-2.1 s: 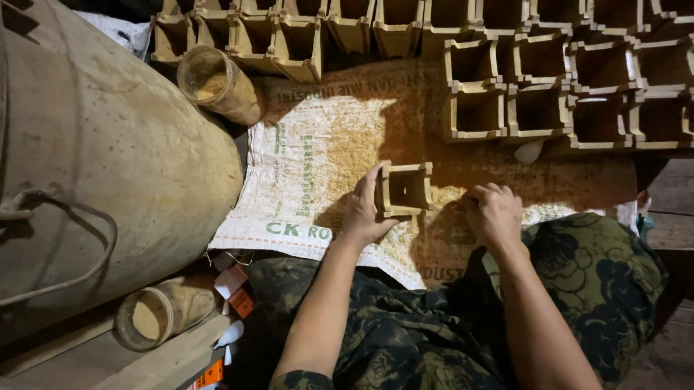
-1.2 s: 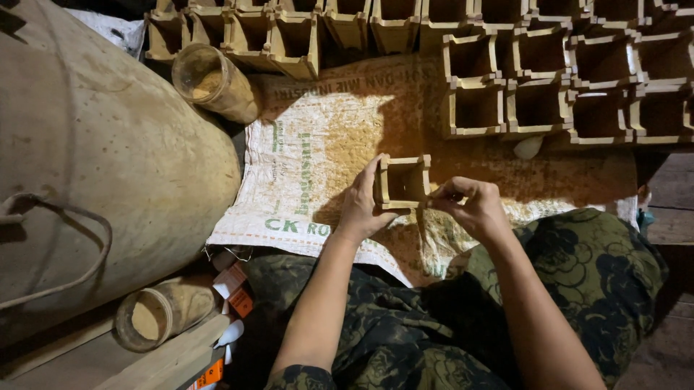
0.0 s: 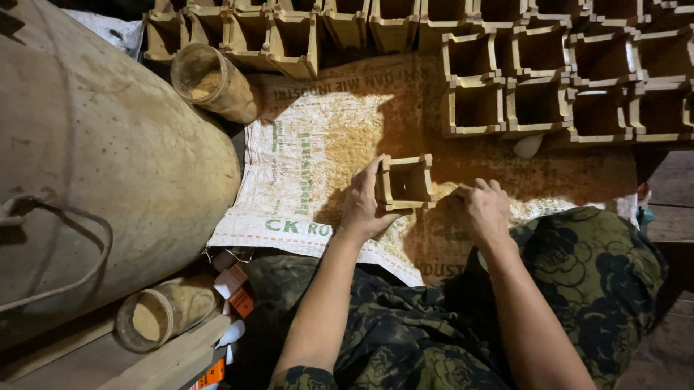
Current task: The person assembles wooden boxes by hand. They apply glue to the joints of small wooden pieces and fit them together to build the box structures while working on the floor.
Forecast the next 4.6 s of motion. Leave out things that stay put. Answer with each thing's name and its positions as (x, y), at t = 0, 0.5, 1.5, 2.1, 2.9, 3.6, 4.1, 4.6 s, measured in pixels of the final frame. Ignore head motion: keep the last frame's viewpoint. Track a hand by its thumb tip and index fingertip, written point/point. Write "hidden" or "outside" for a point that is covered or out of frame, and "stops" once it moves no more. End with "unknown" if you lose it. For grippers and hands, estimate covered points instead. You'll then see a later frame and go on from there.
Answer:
right hand: (464, 198)/(465, 196) (425, 205)/(427, 203) (431, 189)/(436, 182) (465, 198)/(470, 196) (400, 210)/(402, 212) (391, 212)/(398, 200) (430, 181)/(434, 177) (463, 200)/(472, 202)

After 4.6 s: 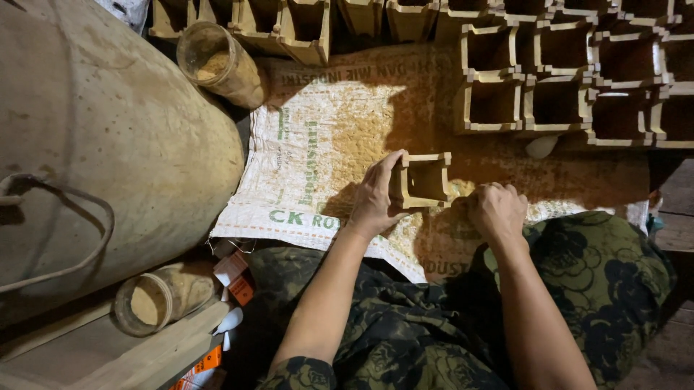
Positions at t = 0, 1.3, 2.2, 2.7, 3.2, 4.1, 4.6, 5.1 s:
small white glue bottle: (541, 145) (541, 145) (546, 147) (491, 166) (478, 175) (473, 185) stops
right hand: (473, 198)/(480, 201) (419, 185)/(424, 182) (536, 165)/(550, 165) (486, 179)/(500, 163) (472, 188)/(482, 168) (477, 188)/(480, 176) (472, 189)/(475, 179) (472, 189)/(474, 178)

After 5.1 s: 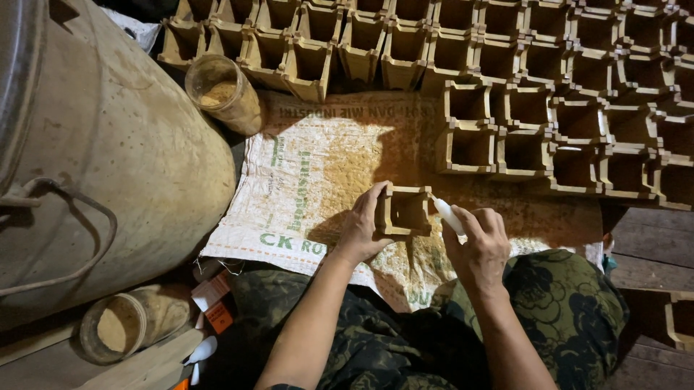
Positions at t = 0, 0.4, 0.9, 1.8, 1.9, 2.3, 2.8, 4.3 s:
small white glue bottle: (449, 216) (448, 216) (449, 215) (424, 220) (423, 220) (421, 218) (424, 218) (415, 246)
left hand: (397, 237)/(387, 186) (400, 236)/(388, 185) (399, 237)/(387, 185) (400, 225)/(399, 188) (400, 226)/(400, 187) (401, 223)/(400, 186) (399, 226)/(398, 187) (400, 236)/(389, 181)
right hand: (451, 219)/(454, 209) (450, 220)/(453, 209) (452, 219)/(454, 210) (429, 222)/(431, 216) (425, 221)/(428, 215) (424, 220)/(425, 214) (428, 221)/(430, 217) (418, 247)/(421, 240)

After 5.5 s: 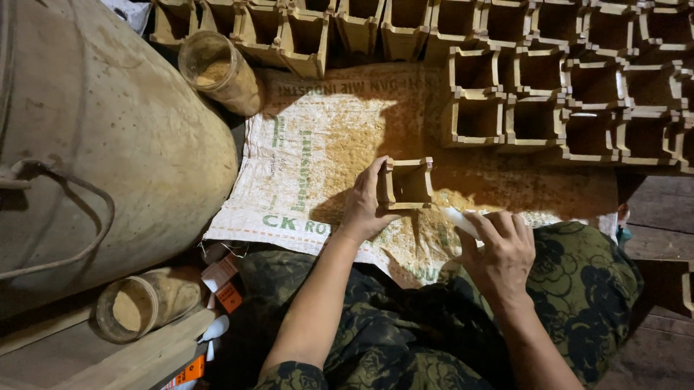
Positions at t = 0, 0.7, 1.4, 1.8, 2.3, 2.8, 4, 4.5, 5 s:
small square wooden box: (407, 184) (407, 184) (387, 158) (351, 62) (353, 74) (368, 109) (353, 53) (361, 53) (361, 53)
small white glue bottle: (461, 222) (461, 223) (485, 205) (490, 202) (487, 198) (484, 198) (482, 189) (504, 179) (521, 203)
left hand: (406, 213)/(387, 161) (406, 213)/(387, 161) (404, 181)/(358, 138) (375, 72)/(313, 76) (371, 98)/(337, 114) (337, 115)/(357, 106) (375, 73)/(323, 88) (377, 84)/(320, 87) (311, 207)/(279, 190)
right hand: (460, 224)/(466, 216) (462, 225)/(467, 217) (480, 215)/(493, 206) (481, 215)/(494, 204) (477, 213)/(488, 202) (473, 213)/(485, 201) (472, 207)/(483, 197) (492, 200)/(501, 190) (511, 211)/(525, 202)

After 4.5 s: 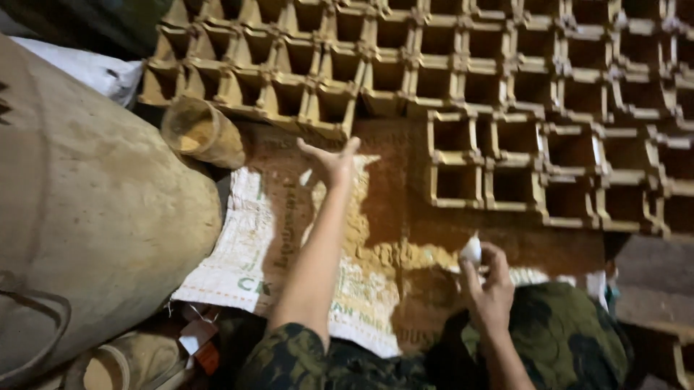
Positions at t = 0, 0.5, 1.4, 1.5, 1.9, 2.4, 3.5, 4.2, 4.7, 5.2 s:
small white glue bottle: (472, 251) (496, 274) (507, 269) (516, 267) (512, 272) (512, 274) (513, 287) stops
small slotted wooden box: (692, 357) (692, 357) (692, 357) (692, 357) (692, 357) (692, 357) outside (394, 261) (322, 233) (352, 247)
left hand: (353, 140)/(297, 142) (279, 276)/(245, 261) (286, 275)/(253, 257) (331, 282)/(314, 263) (380, 284)/(374, 267) (379, 281)/(373, 265) (381, 285)/(377, 264) (362, 296)/(353, 281) (328, 262)/(315, 264) (354, 268)/(339, 282)
right hand: (467, 262)/(477, 251) (491, 268)/(505, 259) (493, 254)/(508, 241) (503, 248)/(515, 240) (508, 263)/(517, 244) (510, 265)/(522, 244) (682, 333)/(684, 310) (408, 327)/(415, 252) (372, 304)/(371, 270) (411, 271)/(408, 273)

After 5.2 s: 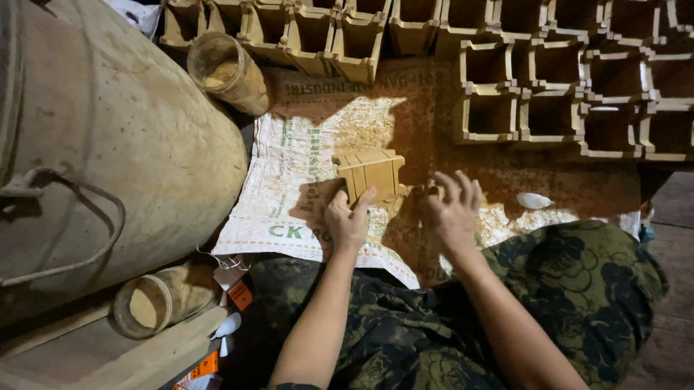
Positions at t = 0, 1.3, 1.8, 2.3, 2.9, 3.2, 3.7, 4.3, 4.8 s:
small slotted wooden box: (371, 177) (400, 206) (400, 207) (399, 205) (398, 206) (400, 206) (399, 207) (401, 204) (406, 203)
left hand: (374, 192)/(358, 210) (387, 206)/(385, 200) (389, 207)/(385, 201) (391, 205)/(387, 206) (390, 204)/(386, 195) (388, 204)/(384, 196) (389, 204)/(386, 199) (398, 208)/(387, 202) (405, 223)/(391, 205)
right hand: (429, 201)/(426, 203) (436, 206)/(441, 199) (431, 197)/(437, 195) (428, 201)/(437, 191) (422, 206)/(431, 188) (433, 194)/(436, 185) (422, 204)/(433, 183) (469, 196)/(469, 186) (446, 199)/(448, 195)

